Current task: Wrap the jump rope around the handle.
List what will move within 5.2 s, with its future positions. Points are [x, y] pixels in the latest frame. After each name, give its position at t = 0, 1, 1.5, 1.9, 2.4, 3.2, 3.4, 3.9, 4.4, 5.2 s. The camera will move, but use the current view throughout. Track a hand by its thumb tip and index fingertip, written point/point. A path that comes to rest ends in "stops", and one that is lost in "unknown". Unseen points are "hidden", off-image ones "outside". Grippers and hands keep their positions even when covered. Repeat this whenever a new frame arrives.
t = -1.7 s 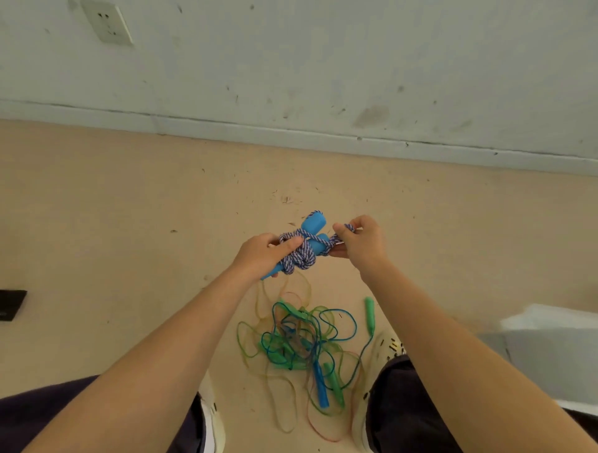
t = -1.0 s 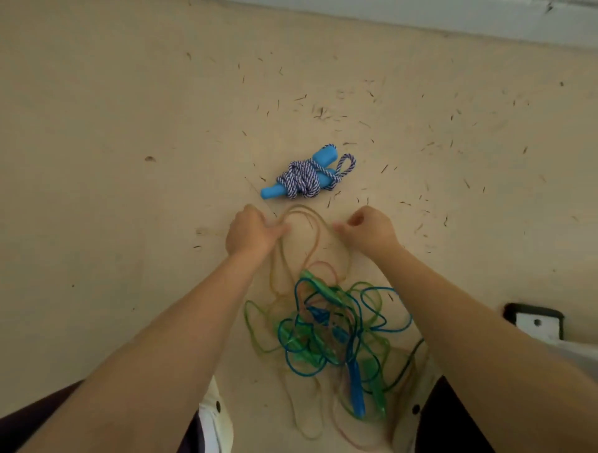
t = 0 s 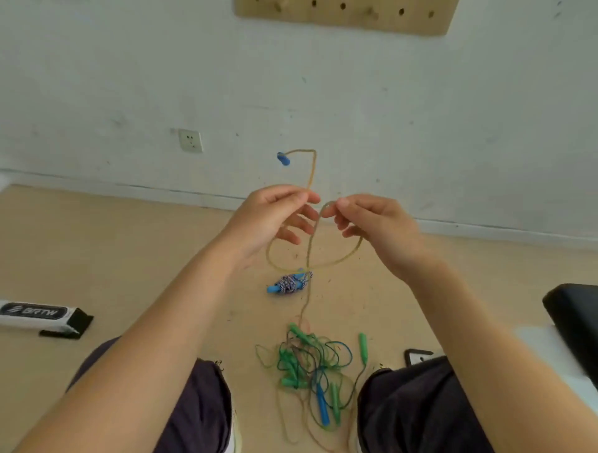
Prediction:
orange-yellow jump rope with blue handles: [313, 234] [317, 292] [322, 289] [322, 295] [296, 303] [294, 316] [292, 316] [291, 291] [288, 292] [279, 283]
left hand: [306, 193]/[320, 202] [310, 278]/[322, 271] [319, 281]/[321, 261] [300, 269]/[298, 286] [312, 278]/[310, 295] [312, 295]/[313, 309] [320, 296]/[322, 311] [307, 281]/[310, 295] [306, 284]/[306, 296] [295, 267]/[298, 278]
right hand: [339, 200]/[325, 214] [320, 289]/[325, 286] [318, 279]/[318, 286] [346, 262]/[348, 274] [327, 285]/[329, 249] [322, 273]/[319, 259] [308, 295]/[311, 290] [352, 262]/[351, 267] [319, 280]/[325, 285] [341, 250]/[345, 251]

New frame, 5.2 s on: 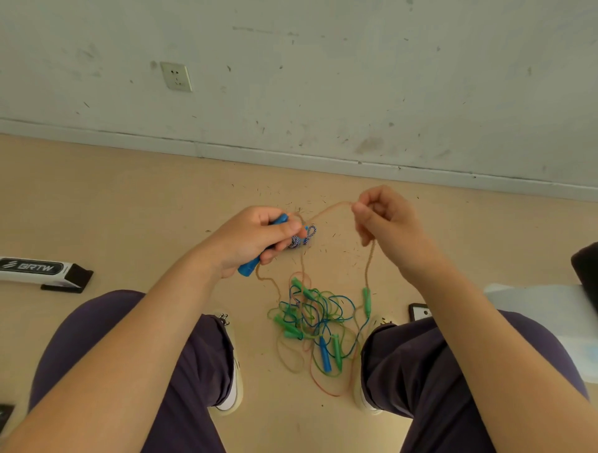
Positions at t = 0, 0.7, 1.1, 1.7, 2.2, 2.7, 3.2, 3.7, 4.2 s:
orange-yellow jump rope with blue handles: [278, 243] [287, 251] [279, 250] [279, 250] [278, 249] [276, 243] [282, 249] stops
left hand: [298, 224]/[301, 237] [315, 237]/[314, 250] [307, 237]/[307, 242] [309, 237]/[311, 245] [305, 234]/[307, 243] [299, 231]/[299, 238] [309, 237]/[312, 246] [316, 238]/[316, 247] [315, 238]/[315, 244]
right hand: [352, 204]/[357, 205] [315, 250]/[323, 238] [348, 224]/[354, 217] [336, 236]/[341, 223] [335, 227]/[342, 215] [352, 212]/[357, 209] [354, 207]/[357, 206] [324, 237]/[330, 233] [320, 241]/[321, 235]

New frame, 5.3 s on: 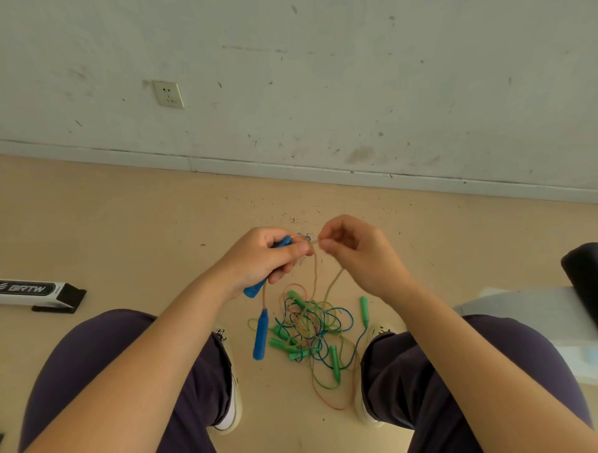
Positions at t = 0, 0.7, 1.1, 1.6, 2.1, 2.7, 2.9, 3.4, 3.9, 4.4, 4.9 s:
orange-yellow jump rope with blue handles: [276, 263] [274, 260] [276, 270] [290, 264] [297, 264] [287, 221] [261, 209] [312, 287] [307, 262] [309, 262] [308, 256]
left hand: [305, 245]/[307, 252] [296, 244]/[297, 257] [307, 269]/[308, 262] [300, 278]/[302, 268] [314, 277]/[308, 272] [294, 226]/[294, 244] [269, 210]/[271, 227] [326, 290]/[318, 301] [304, 252]/[315, 273] [302, 247]/[308, 261] [293, 248]/[308, 259]
right hand: [322, 243]/[321, 239] [336, 233]/[337, 230] [325, 243]/[328, 238] [320, 263]/[325, 250] [316, 254]/[314, 248] [344, 223]/[348, 227] [333, 239]/[337, 239] [313, 262]/[315, 254] [314, 257]/[312, 245] [309, 266]/[307, 245] [308, 263]/[309, 242]

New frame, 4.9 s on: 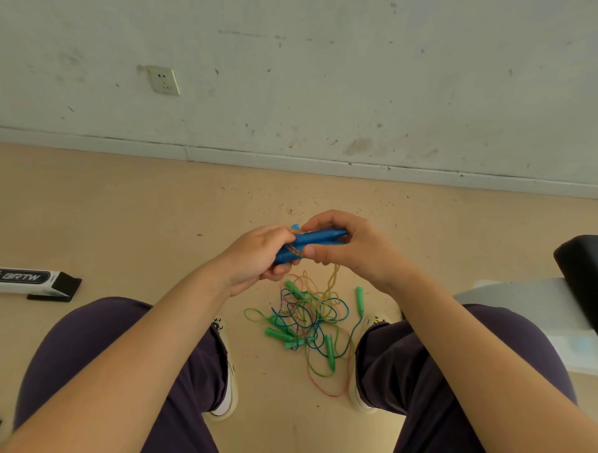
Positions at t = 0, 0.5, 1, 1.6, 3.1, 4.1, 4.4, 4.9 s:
orange-yellow jump rope with blue handles: [305, 245] [311, 256] [317, 256] [302, 215] [315, 265] [313, 225] [310, 220] [312, 216]
left hand: [290, 236]/[304, 247] [308, 256]/[309, 266] [314, 258]/[318, 263] [299, 225]/[305, 213] [316, 263]/[316, 261] [310, 232]/[312, 241] [307, 225]/[308, 238] [308, 225]/[312, 240]
right hand: [304, 251]/[305, 230] [310, 267]/[306, 246] [317, 256]/[306, 241] [311, 235]/[304, 244] [303, 242]/[314, 248] [317, 220]/[303, 227] stops

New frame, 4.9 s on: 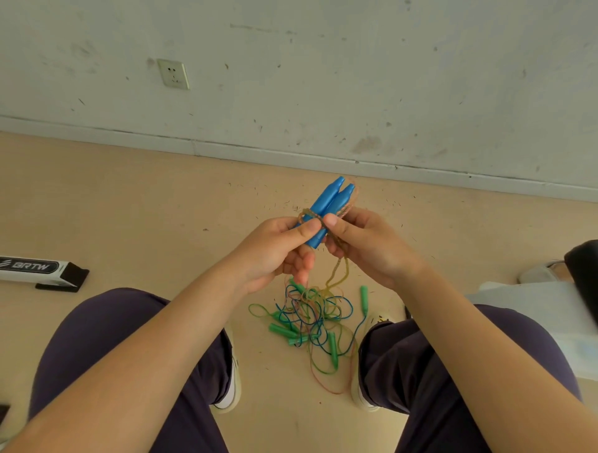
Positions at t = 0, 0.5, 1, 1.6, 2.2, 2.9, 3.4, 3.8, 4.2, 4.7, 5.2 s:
orange-yellow jump rope with blue handles: [323, 213] [325, 219] [307, 202] [314, 214] [323, 257] [325, 255] [324, 227] [320, 211] [300, 200] [324, 258] [327, 236]
left hand: [319, 222]/[323, 237] [323, 225]/[328, 245] [306, 209]/[307, 221] [310, 226]/[309, 231] [321, 259]/[311, 266] [323, 255]/[315, 263] [317, 230]/[312, 241] [313, 218]/[316, 223] [297, 209]/[292, 219] [317, 259]/[307, 266] [319, 239]/[316, 247]
right hand: [325, 217]/[311, 221] [326, 225]/[316, 228] [317, 219]/[312, 232] [320, 226]/[330, 247] [323, 235]/[330, 241] [320, 232]/[320, 230] [327, 221]/[317, 209] [328, 218]/[316, 212] [323, 222]/[328, 241] [324, 233]/[330, 242] [329, 216]/[327, 217]

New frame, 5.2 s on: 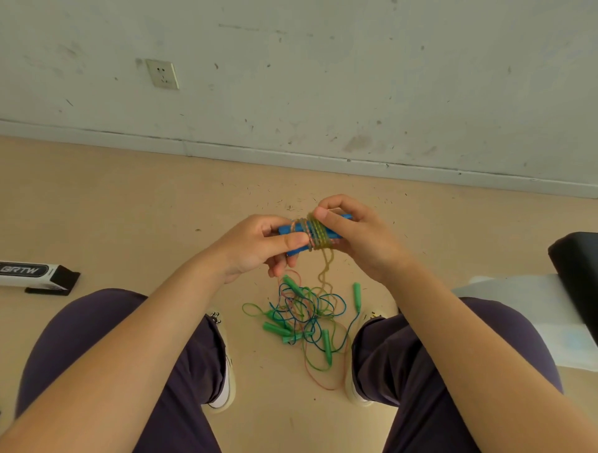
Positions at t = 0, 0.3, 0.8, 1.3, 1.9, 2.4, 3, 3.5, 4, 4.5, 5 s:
orange-yellow jump rope with blue handles: [315, 233] [299, 201] [282, 204] [322, 257] [313, 230] [316, 235] [305, 205] [287, 214] [309, 258] [318, 257] [310, 211]
left hand: [306, 236]/[305, 243] [292, 207]/[293, 215] [280, 211]/[273, 221] [314, 261]/[304, 265] [307, 231]/[305, 239] [308, 243]/[310, 264] [302, 217]/[303, 229] [284, 225]/[282, 240] [303, 261]/[294, 278] [312, 263]/[302, 278] [307, 222]/[307, 238]
right hand: [316, 212]/[315, 214] [306, 219]/[297, 206] [303, 224]/[312, 239] [308, 229]/[318, 230] [317, 218]/[310, 214] [316, 225]/[309, 217] [320, 212]/[318, 227] [313, 224]/[318, 245] [313, 237]/[320, 244] [313, 230]/[316, 231] [322, 201]/[314, 212]

